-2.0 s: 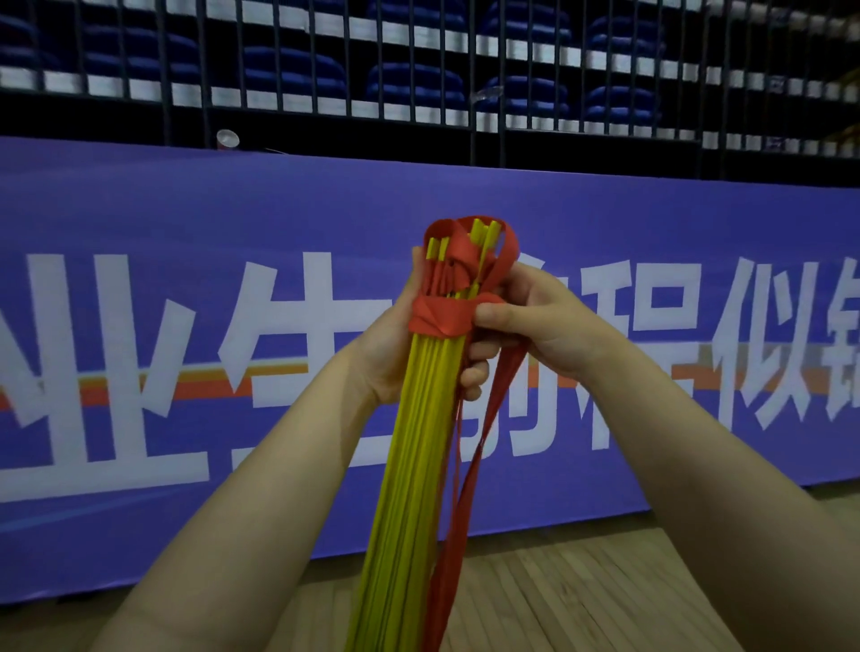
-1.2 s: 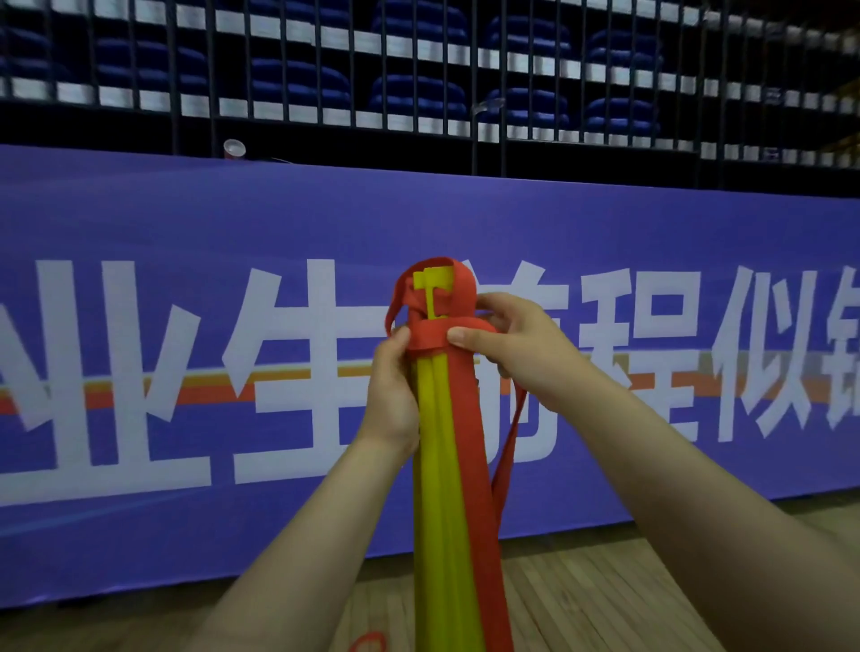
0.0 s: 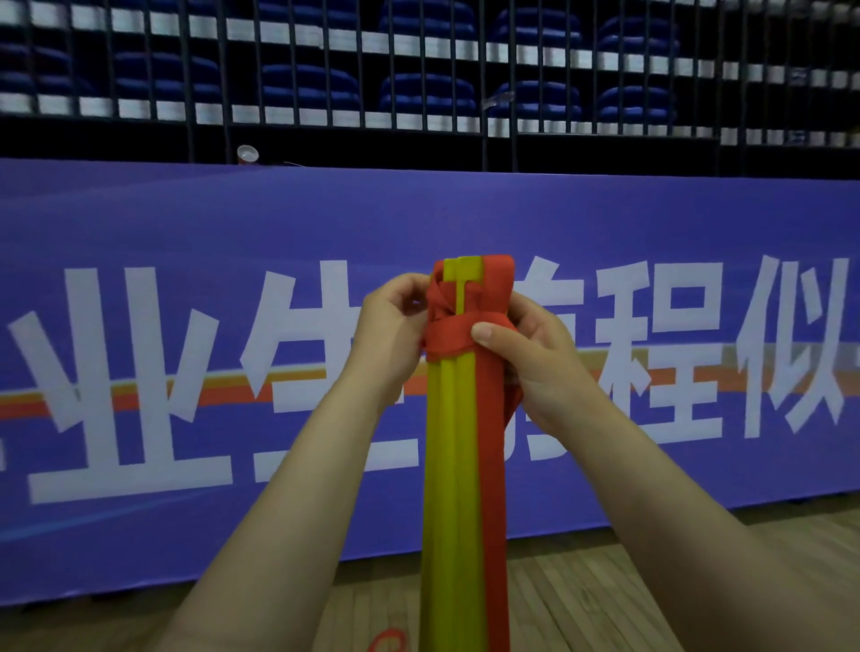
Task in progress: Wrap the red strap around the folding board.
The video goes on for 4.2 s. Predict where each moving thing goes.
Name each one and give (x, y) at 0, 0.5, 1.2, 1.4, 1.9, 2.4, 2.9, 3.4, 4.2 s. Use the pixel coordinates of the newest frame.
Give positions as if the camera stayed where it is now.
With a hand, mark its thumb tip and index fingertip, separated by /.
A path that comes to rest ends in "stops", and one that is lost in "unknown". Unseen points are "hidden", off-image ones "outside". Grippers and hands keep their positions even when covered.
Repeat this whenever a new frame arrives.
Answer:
yellow folding slat board: (457, 444) (456, 456) (424, 426) (423, 426) (453, 438) (478, 421) (418, 364) (428, 408) (449, 394)
red strap: (464, 333) (448, 310) (454, 310) (453, 317) (430, 327) (465, 308) (447, 299) (451, 306) (461, 310)
left hand: (442, 304)/(454, 291) (467, 322)/(455, 307) (429, 312)/(483, 336) (451, 310)/(508, 339) (455, 350)/(472, 363) (457, 317)/(465, 341) (457, 361)/(422, 335) (466, 410)/(526, 393) (487, 417)/(466, 371)
right hand: (468, 326)/(458, 298) (440, 306)/(436, 282) (464, 300)/(472, 292) (465, 300)/(440, 285) (433, 301)/(435, 323) (455, 283)/(475, 293) (469, 312)/(476, 335) (456, 341)/(443, 330) (472, 316)/(486, 319)

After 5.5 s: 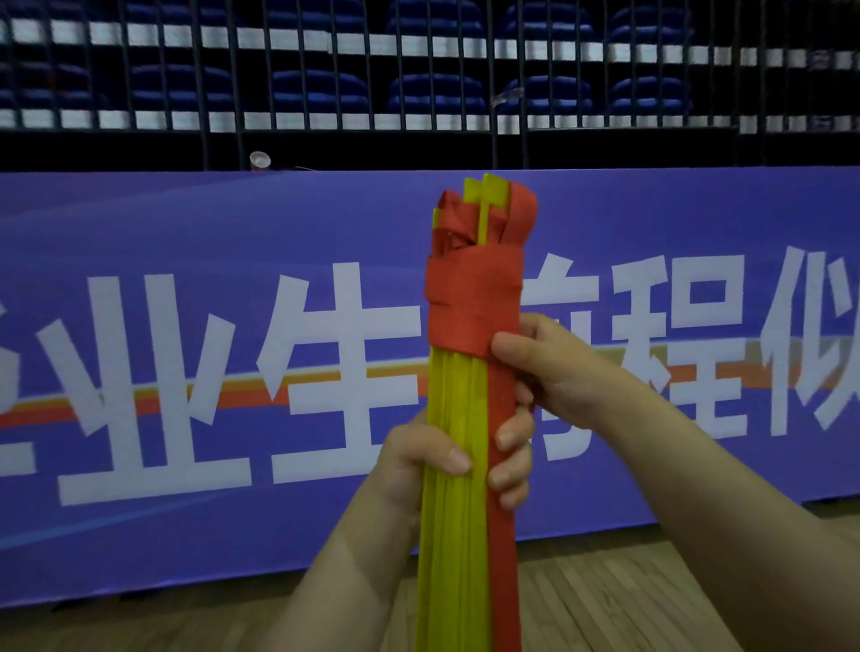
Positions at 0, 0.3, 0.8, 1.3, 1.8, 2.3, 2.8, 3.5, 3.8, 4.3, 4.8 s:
yellow folding slat board: (460, 410) (460, 406) (457, 413) (475, 419) (459, 424) (440, 420) (455, 423) (468, 414) (460, 411) (467, 418) (450, 410)
red strap: (473, 307) (468, 294) (464, 315) (462, 302) (464, 324) (444, 310) (458, 302) (473, 313) (482, 303) (478, 303) (446, 295)
left hand: (504, 453)/(560, 412) (518, 421)/(487, 374) (500, 465)/(494, 399) (491, 429)/(472, 372) (498, 451)/(497, 406) (527, 457)/(468, 413) (471, 486)/(536, 445) (519, 416)/(473, 386) (505, 451)/(487, 419) (507, 453)/(510, 414) (489, 496)/(503, 434)
right hand: (485, 357)/(468, 363) (441, 313)/(474, 347) (464, 349)/(496, 343) (441, 327)/(471, 360) (467, 381)/(466, 346) (408, 348)/(469, 382) (469, 394)/(437, 372) (480, 360)/(479, 353) (485, 367)/(496, 363) (456, 337)/(479, 369) (469, 373)/(477, 357)

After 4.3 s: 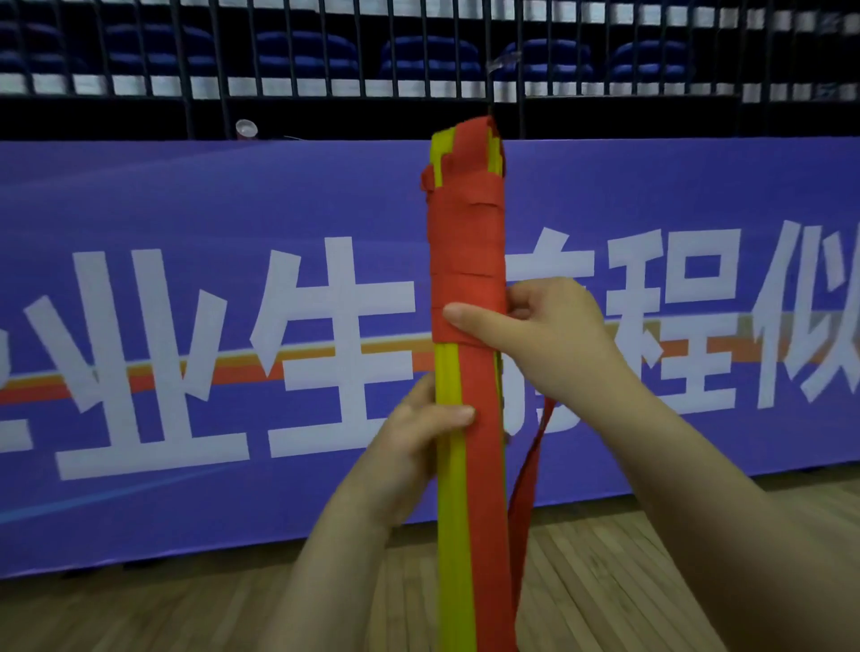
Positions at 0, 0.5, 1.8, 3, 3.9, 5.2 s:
yellow folding slat board: (457, 383) (439, 375) (441, 417) (463, 396) (439, 400) (445, 408)
red strap: (468, 266) (435, 259) (451, 276) (452, 255) (440, 252) (444, 265)
left hand: (496, 416)/(501, 380) (477, 457)/(493, 399) (473, 487)/(535, 435) (491, 464)/(477, 396) (509, 469)/(470, 405) (501, 483)/(476, 422)
right hand: (445, 301)/(469, 334) (459, 338)/(467, 322) (459, 389)/(443, 397) (420, 335)/(472, 369) (412, 351)/(462, 380) (472, 427)/(474, 405)

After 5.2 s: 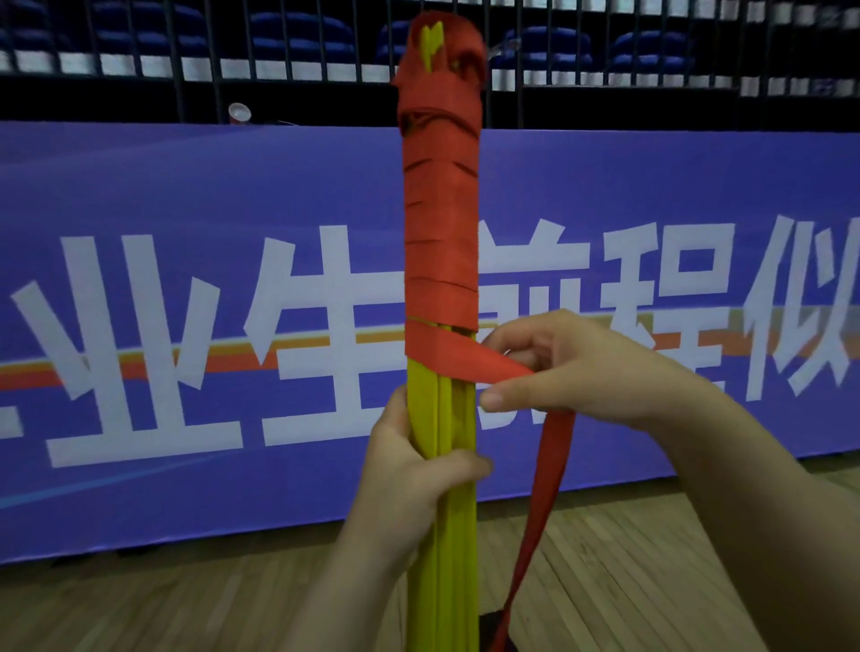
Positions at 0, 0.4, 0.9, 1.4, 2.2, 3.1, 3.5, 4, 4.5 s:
yellow folding slat board: (441, 393) (448, 403) (447, 388) (447, 376) (402, 421) (438, 395) (457, 390) (457, 396) (476, 422)
red strap: (441, 249) (454, 232) (444, 221) (472, 218) (429, 244) (547, 343) (560, 321) (539, 314) (487, 240)
left hand: (495, 467)/(471, 407) (487, 522)/(505, 429) unknown
right hand: (467, 410)/(470, 389) (558, 370)/(536, 362) (498, 334)/(501, 355) (446, 319)/(463, 362) (439, 394)/(447, 391) (456, 425)/(471, 428) (491, 417)/(492, 441) (522, 398)/(522, 425) (504, 378)/(462, 378)

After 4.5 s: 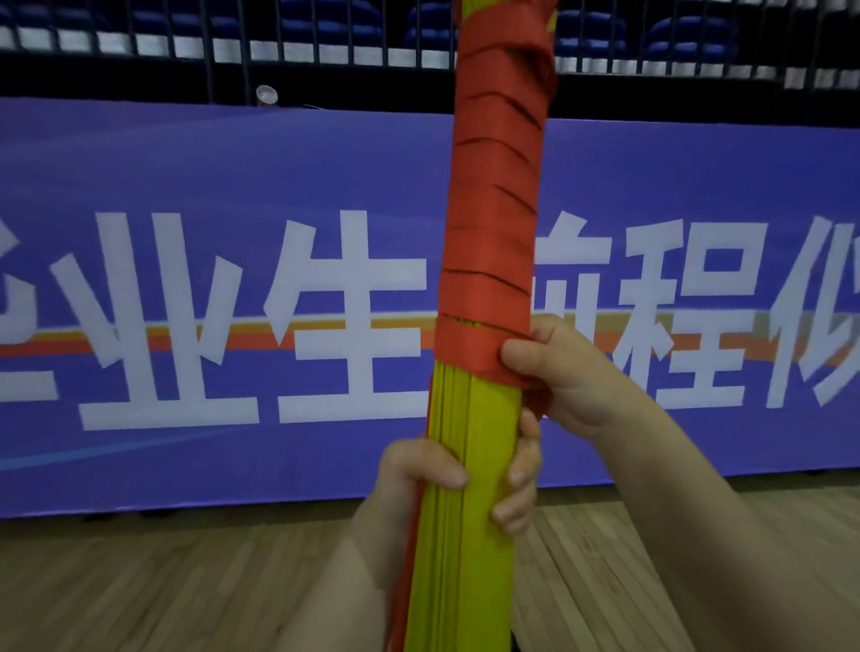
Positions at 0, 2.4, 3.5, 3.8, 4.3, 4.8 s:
yellow folding slat board: (473, 397) (459, 362) (461, 378) (425, 366) (403, 362) (440, 375)
red strap: (492, 222) (489, 183) (503, 200) (414, 209) (446, 205) (455, 208)
left hand: (460, 565)/(502, 504) (530, 455)/(448, 373) (495, 522)/(506, 421) (491, 460)/(456, 415) (435, 458)/(408, 427) (484, 504)/(477, 449)
right hand: (500, 354)/(463, 355) (447, 304)/(454, 327) (466, 365)/(487, 394) (421, 413)/(439, 399) (522, 290)/(528, 316) (504, 370)/(505, 355)

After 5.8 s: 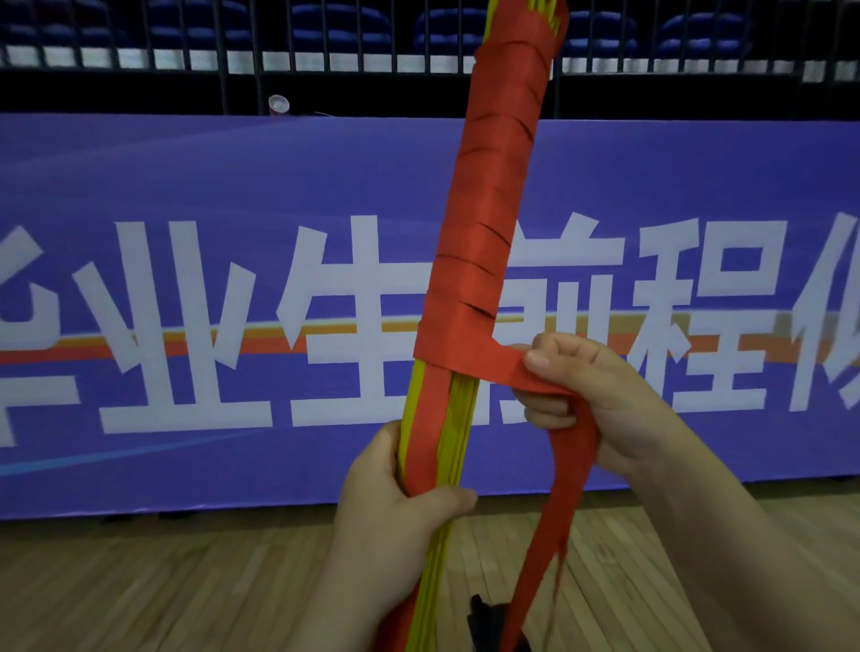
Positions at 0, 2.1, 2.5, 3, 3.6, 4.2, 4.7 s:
yellow folding slat board: (446, 379) (472, 379) (444, 378) (493, 389) (425, 395) (463, 375) (461, 357)
red strap: (480, 222) (515, 206) (435, 216) (508, 217) (412, 222) (538, 191) (459, 224)
left hand: (490, 497)/(455, 451) (513, 524)/(494, 409) (492, 487)/(476, 445) (498, 510)/(530, 434) (493, 483)/(459, 422) (527, 462)/(422, 349) (527, 514)/(505, 433)
right hand: (520, 356)/(554, 380) (481, 347)/(470, 343) (498, 356)/(481, 347) (497, 354)/(488, 364) (476, 394)/(472, 371) (453, 342)/(480, 351) (489, 416)/(508, 400)

